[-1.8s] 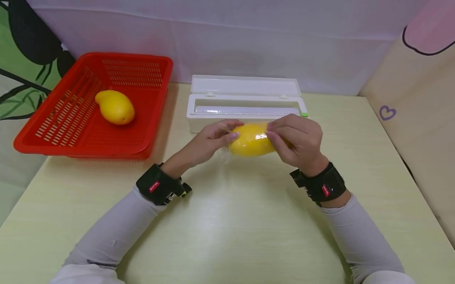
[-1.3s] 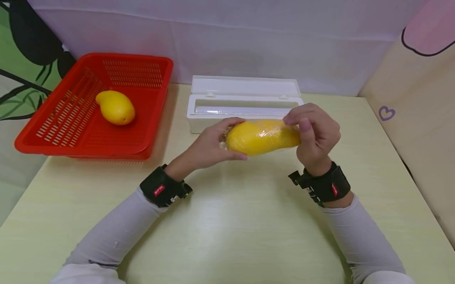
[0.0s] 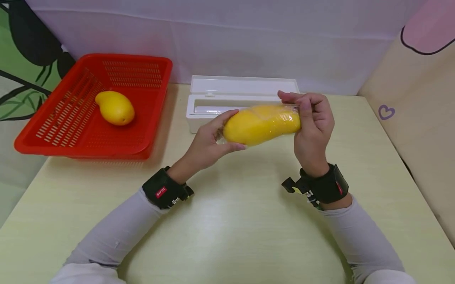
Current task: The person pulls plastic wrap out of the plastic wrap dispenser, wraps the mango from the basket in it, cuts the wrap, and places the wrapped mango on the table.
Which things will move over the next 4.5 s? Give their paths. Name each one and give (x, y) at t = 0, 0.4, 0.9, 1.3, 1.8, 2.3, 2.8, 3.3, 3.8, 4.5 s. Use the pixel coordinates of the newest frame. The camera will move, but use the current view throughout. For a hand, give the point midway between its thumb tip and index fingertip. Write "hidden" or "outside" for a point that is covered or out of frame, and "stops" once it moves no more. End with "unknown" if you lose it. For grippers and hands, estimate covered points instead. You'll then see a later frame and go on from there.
plastic-wrapped yellow mango: (261, 124) (261, 125) (253, 108) (257, 111) (254, 120) (258, 103) (246, 108) (235, 117) (238, 120) (239, 126)
left hand: (236, 129) (235, 127) (225, 114) (228, 118) (230, 124) (209, 108) (218, 110) (203, 96) (208, 101) (214, 108)
right hand: (292, 102) (297, 103) (287, 102) (298, 97) (262, 110) (264, 103) (254, 115) (246, 126) (246, 128) (245, 131)

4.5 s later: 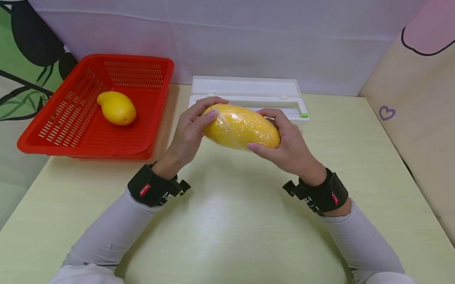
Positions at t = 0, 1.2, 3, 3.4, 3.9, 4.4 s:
plastic-wrapped yellow mango: (240, 127) (247, 135) (356, 134) (352, 139) stops
left hand: (215, 109) (235, 128) (220, 119) (222, 123) (222, 122) (207, 105)
right hand: (247, 131) (246, 130) (354, 127) (351, 134) (354, 130) (359, 106)

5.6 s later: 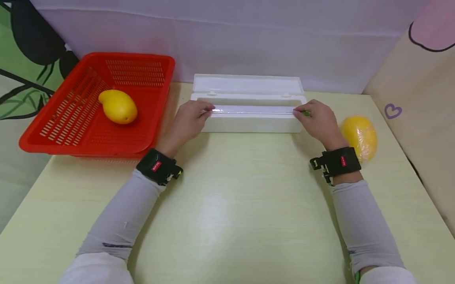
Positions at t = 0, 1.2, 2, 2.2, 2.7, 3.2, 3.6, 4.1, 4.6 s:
left hand: (207, 111) (201, 107) (196, 104) (195, 103) (194, 101) (196, 95) (197, 98) (199, 99) (197, 94)
right hand: (288, 113) (290, 110) (292, 106) (293, 105) (294, 102) (296, 99) (298, 96) (300, 95) (302, 93)

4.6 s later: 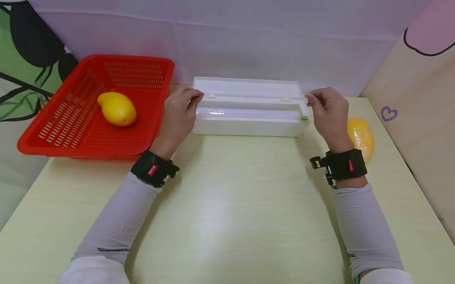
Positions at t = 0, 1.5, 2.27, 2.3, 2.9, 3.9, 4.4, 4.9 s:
clear plastic wrap sheet: (254, 105) (255, 101) (256, 98) (256, 98) (256, 96) (256, 94) stops
left hand: (197, 96) (195, 89) (192, 85) (192, 84) (189, 80) (185, 76) (183, 74) (181, 72)
right hand: (301, 96) (306, 90) (311, 87) (312, 87) (316, 84) (322, 81) (325, 79) (329, 78)

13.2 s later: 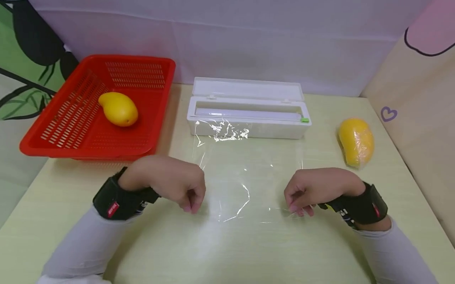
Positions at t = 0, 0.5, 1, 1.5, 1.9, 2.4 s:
left hand: (185, 212) (192, 215) (194, 212) (195, 208) (195, 209) (196, 202)
right hand: (288, 212) (283, 212) (281, 207) (285, 210) (284, 210) (277, 195)

